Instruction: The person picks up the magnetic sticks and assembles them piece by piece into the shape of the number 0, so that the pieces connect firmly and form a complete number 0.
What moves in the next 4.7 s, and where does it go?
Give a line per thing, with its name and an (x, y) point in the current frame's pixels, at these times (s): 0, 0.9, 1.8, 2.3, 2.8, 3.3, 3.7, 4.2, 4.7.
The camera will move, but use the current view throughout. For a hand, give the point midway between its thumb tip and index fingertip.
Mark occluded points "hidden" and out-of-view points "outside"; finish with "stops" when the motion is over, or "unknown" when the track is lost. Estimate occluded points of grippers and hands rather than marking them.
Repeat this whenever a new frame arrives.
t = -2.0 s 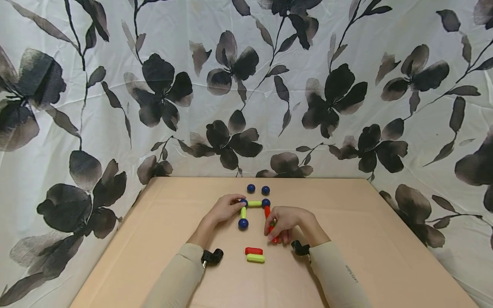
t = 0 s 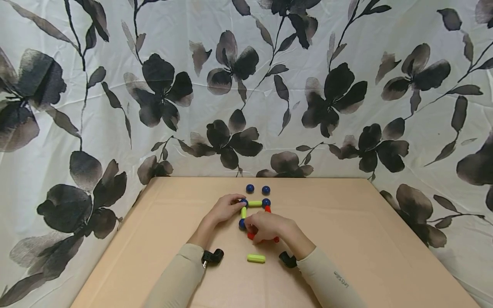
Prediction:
right hand: (249, 242) (242, 241) (238, 247) (238, 246) (238, 232) (257, 186) (259, 189) (261, 190) (260, 197)

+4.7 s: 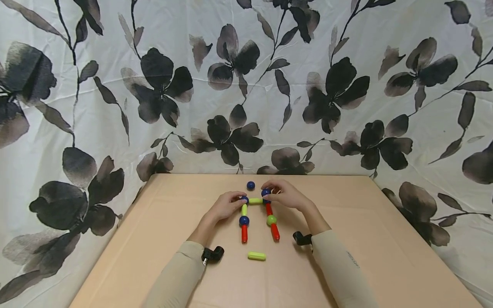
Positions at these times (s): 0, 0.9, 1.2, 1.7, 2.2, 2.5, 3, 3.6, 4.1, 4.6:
blue magnetic ball: (266, 194) (281, 245) (280, 244) (277, 246) stops
right hand: (261, 194) (274, 245) (274, 245) (272, 244) (266, 225) (263, 200) (256, 182) (250, 183) (250, 189) (249, 191)

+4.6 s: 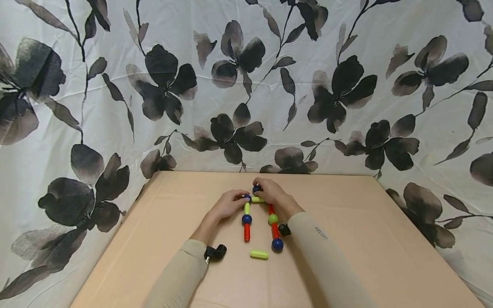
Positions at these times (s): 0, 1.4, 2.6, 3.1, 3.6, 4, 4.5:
blue magnetic ball: (257, 190) (263, 208) (253, 242) (248, 245) stops
lime green magnetic stick: (259, 254) (259, 254) (259, 254) (259, 254) (260, 256) (263, 246) (263, 242)
right hand: (252, 190) (260, 211) (247, 245) (243, 245) (258, 255) (259, 250) (259, 247)

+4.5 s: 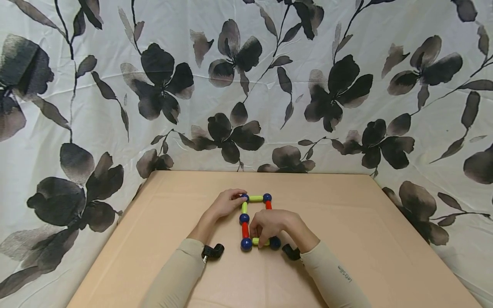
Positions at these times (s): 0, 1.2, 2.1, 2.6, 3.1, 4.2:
left hand: (245, 196) (245, 197) (246, 206) (247, 219) stops
right hand: (256, 246) (259, 209) (263, 220) stops

